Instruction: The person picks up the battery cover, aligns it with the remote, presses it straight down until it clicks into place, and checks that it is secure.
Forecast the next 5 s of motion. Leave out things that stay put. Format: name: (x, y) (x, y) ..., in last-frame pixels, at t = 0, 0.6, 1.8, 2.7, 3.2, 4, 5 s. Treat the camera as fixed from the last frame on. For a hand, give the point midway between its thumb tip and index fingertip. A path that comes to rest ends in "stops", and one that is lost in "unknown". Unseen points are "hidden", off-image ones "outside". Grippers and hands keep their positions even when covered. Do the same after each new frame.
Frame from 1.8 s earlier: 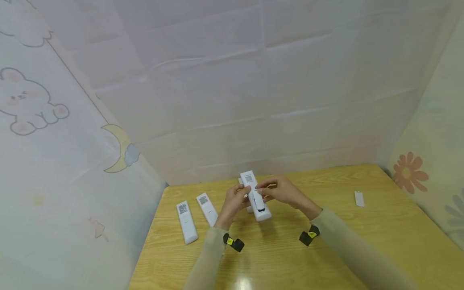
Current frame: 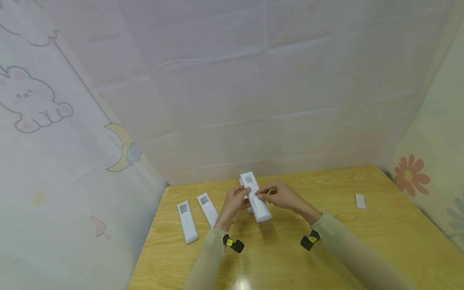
white remote control: (255, 196) (254, 195) (255, 195) (253, 195) (248, 194) (240, 194) (231, 192)
white battery cover: (259, 204) (258, 204) (259, 205) (256, 205) (253, 204) (244, 203) (236, 201)
left hand: (254, 188) (253, 188) (254, 188) (252, 188) (248, 187) (239, 188) (229, 186)
right hand: (262, 197) (263, 194) (262, 199) (260, 199) (260, 202) (256, 207) (247, 204)

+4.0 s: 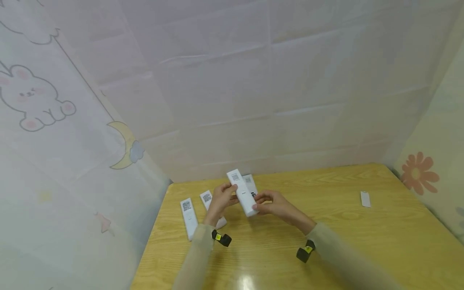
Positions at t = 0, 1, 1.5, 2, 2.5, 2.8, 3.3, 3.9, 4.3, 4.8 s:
white remote control: (242, 192) (234, 190) (231, 190) (230, 193) (230, 197) (231, 197) (231, 199) (232, 199) stops
white battery cover: (246, 201) (238, 199) (235, 199) (234, 202) (234, 205) (234, 205) (234, 207) (236, 207) stops
left hand: (242, 186) (232, 184) (228, 184) (227, 189) (228, 192) (228, 193) (228, 195) (230, 196) (231, 198) (231, 200)
right hand: (259, 205) (250, 202) (246, 203) (245, 206) (246, 209) stops

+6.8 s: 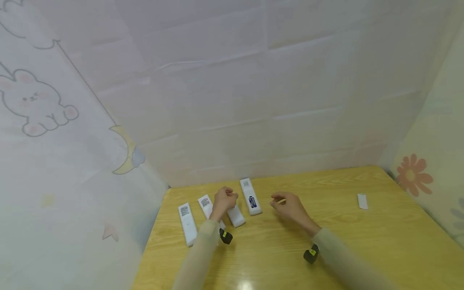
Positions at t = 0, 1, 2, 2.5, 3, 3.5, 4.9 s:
left hand: (240, 192) (249, 191) stops
right hand: (277, 201) (311, 184) (336, 181) (348, 186) (359, 190) (372, 196) (373, 194)

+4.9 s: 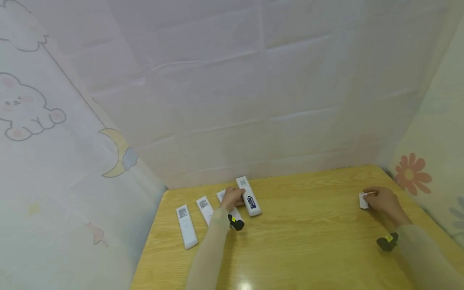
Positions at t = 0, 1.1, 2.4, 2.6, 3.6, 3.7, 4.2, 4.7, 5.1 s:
white remote control: (249, 196) (248, 197) (251, 200) (252, 201) (257, 201) stops
white battery cover: (363, 201) (345, 195) (321, 192) (317, 192) (300, 194) (298, 194) (292, 194) (288, 196) (282, 198)
right hand: (373, 194) (353, 189) (327, 185) (323, 184) (306, 187) (305, 187) (298, 187) (292, 188) (286, 190)

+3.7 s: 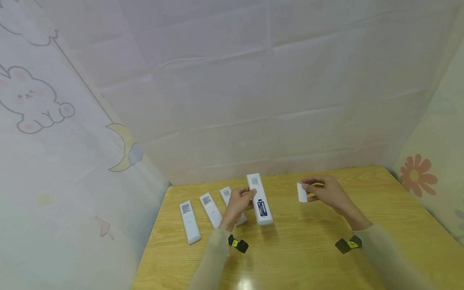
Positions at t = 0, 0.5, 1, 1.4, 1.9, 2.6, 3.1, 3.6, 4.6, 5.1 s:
white battery cover: (302, 193) (295, 192) (291, 194) (285, 196) (277, 198) (271, 203) (268, 205) stops
right hand: (308, 185) (302, 185) (296, 187) (290, 189) (282, 191) (276, 194) stops

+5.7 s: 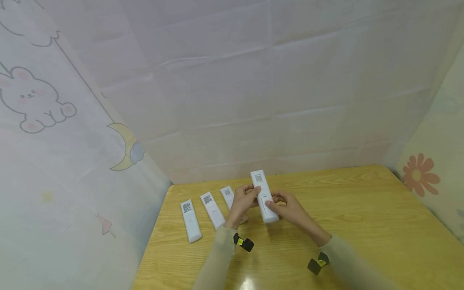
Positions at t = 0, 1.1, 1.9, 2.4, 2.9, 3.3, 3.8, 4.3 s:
white remote control: (264, 196) (262, 192) (261, 192) (261, 193) (261, 192) (259, 191) (257, 186) (255, 187)
white battery cover: (267, 205) (265, 202) (265, 202) (265, 204) (265, 203) (263, 201) (260, 196) (259, 197)
left hand: (263, 187) (261, 183) (260, 183) (261, 184) (260, 184) (257, 183) (255, 179) (253, 181)

